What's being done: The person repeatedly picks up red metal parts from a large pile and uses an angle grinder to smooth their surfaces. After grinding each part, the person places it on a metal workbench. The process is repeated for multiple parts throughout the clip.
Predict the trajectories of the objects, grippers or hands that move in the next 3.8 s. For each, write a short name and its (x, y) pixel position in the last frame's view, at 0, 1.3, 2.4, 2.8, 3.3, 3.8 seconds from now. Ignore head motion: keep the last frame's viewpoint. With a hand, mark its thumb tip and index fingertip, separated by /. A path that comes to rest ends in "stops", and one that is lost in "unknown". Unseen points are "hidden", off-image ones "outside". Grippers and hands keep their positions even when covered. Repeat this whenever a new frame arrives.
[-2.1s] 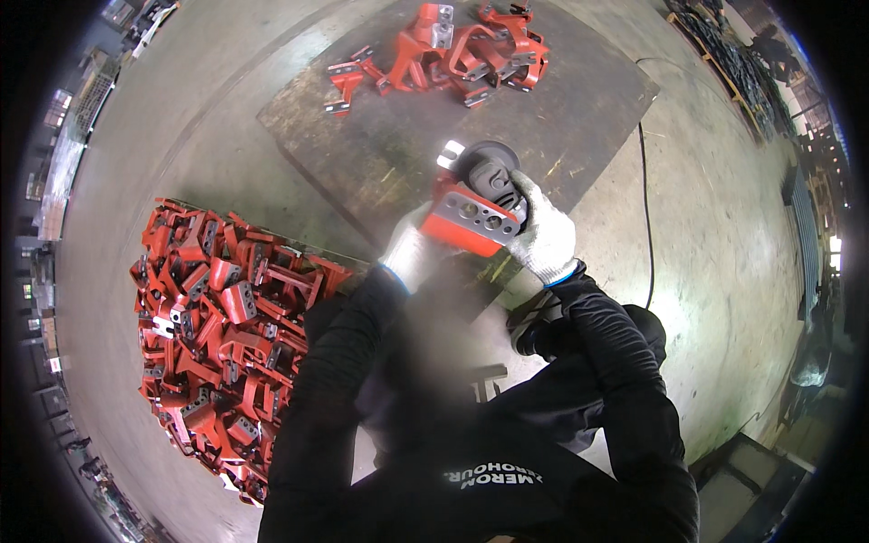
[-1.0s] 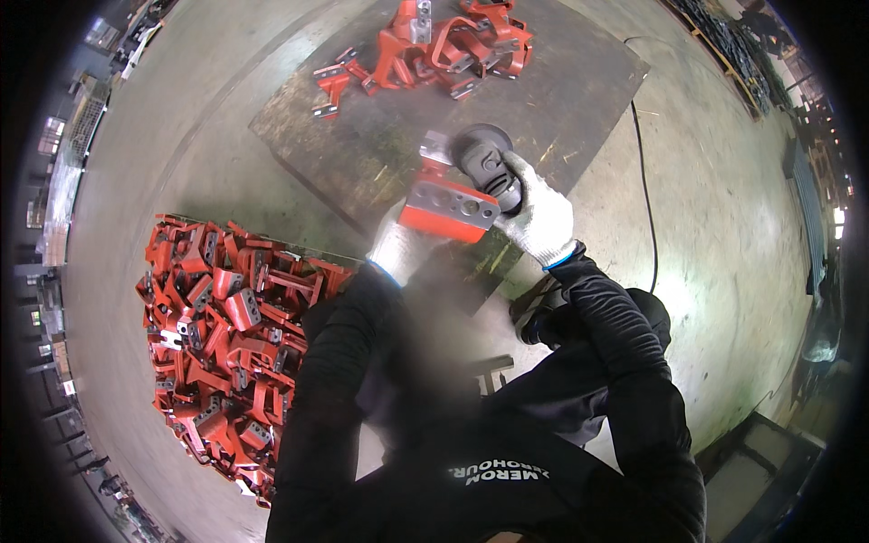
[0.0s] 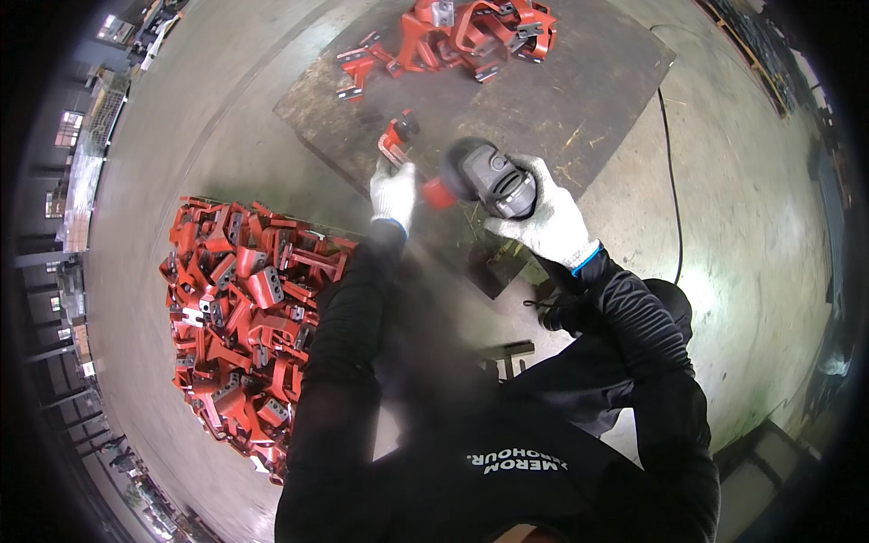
angle grinder: (502, 187) (522, 169) (520, 183) (516, 181) (550, 164) (552, 195)
red metal bracket: (418, 166) (428, 160) (420, 154) (418, 154) (438, 168) (461, 186)
left hand: (407, 163)/(402, 151) (407, 156)/(421, 156) (393, 154)/(410, 155) (396, 154)/(413, 154) (407, 161)/(423, 161) (456, 199)/(437, 177)
right hand: (493, 220)/(517, 162) (498, 193)/(532, 146) (502, 212)/(531, 162) (500, 214)/(528, 155) (525, 183)/(560, 137) (528, 201)/(558, 166)

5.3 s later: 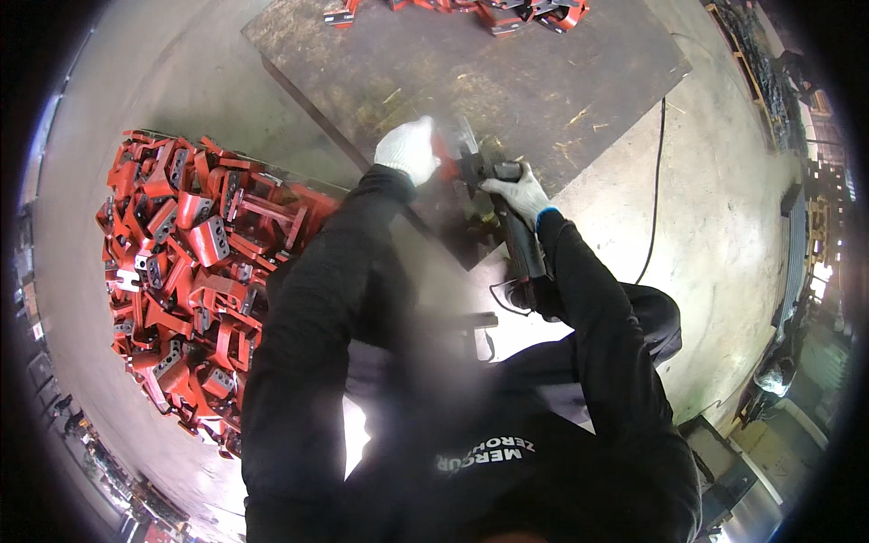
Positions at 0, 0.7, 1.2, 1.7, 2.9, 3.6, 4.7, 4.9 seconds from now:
angle grinder: (508, 206) (503, 188) (503, 172) (488, 190) (485, 149) (486, 170) (652, 196) (664, 188)
red metal bracket: (451, 152) (451, 146) (468, 137) (470, 133) (464, 137) (458, 138) outside outside
left hand: (435, 159)/(424, 133) (437, 155)/(428, 130) (453, 148)/(447, 126) (450, 151)/(442, 125) (449, 150)/(443, 126) (447, 152)/(441, 126) outside outside
right hand: (484, 184)/(512, 165) (490, 198)/(504, 166) (471, 157)/(487, 147) (480, 204)/(489, 162) (472, 160)/(496, 125) (478, 184)/(498, 140) (695, 151)/(682, 140) (695, 147)/(680, 138)

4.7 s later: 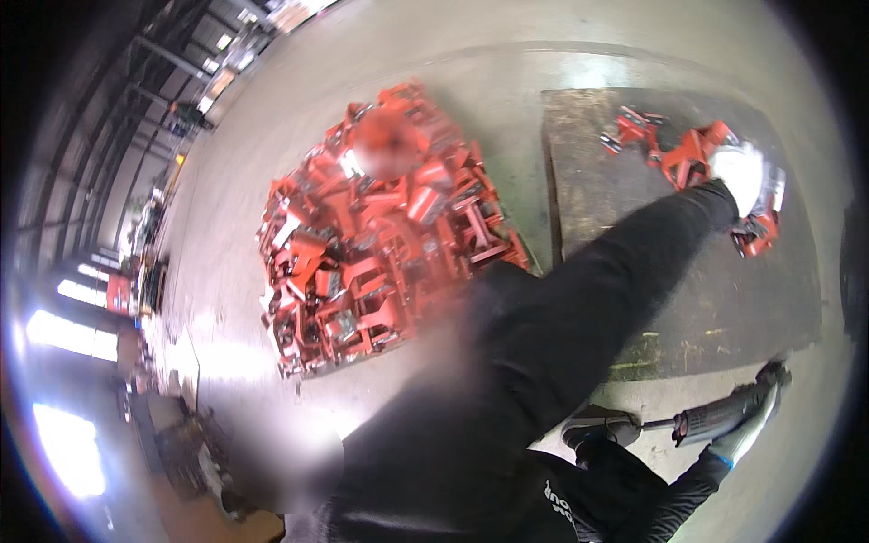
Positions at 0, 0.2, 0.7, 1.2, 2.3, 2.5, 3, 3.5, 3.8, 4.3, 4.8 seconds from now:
angle grinder: (726, 411) (738, 412) (734, 385) (719, 370) (680, 362) (681, 366) (672, 360) (670, 368) stops
red metal bracket: hidden hidden hidden (355, 326) (612, 228) (647, 260) (645, 267) (645, 243) (643, 256) stops
left hand: (753, 194)/(748, 174) (713, 178)/(707, 147) (390, 347)/(383, 338) (351, 335)/(349, 322) (597, 243)/(598, 204) (627, 264)/(628, 244) (622, 269)/(636, 249) (634, 257)/(631, 229) (636, 268)/(636, 241) stops
right hand: (775, 389)/(773, 379) (777, 388)/(773, 378) (765, 353)/(759, 346) (752, 338)/(755, 326) (692, 334)/(713, 331) (696, 337)/(709, 335) (688, 334)/(698, 326) (670, 341)/(697, 329) stops

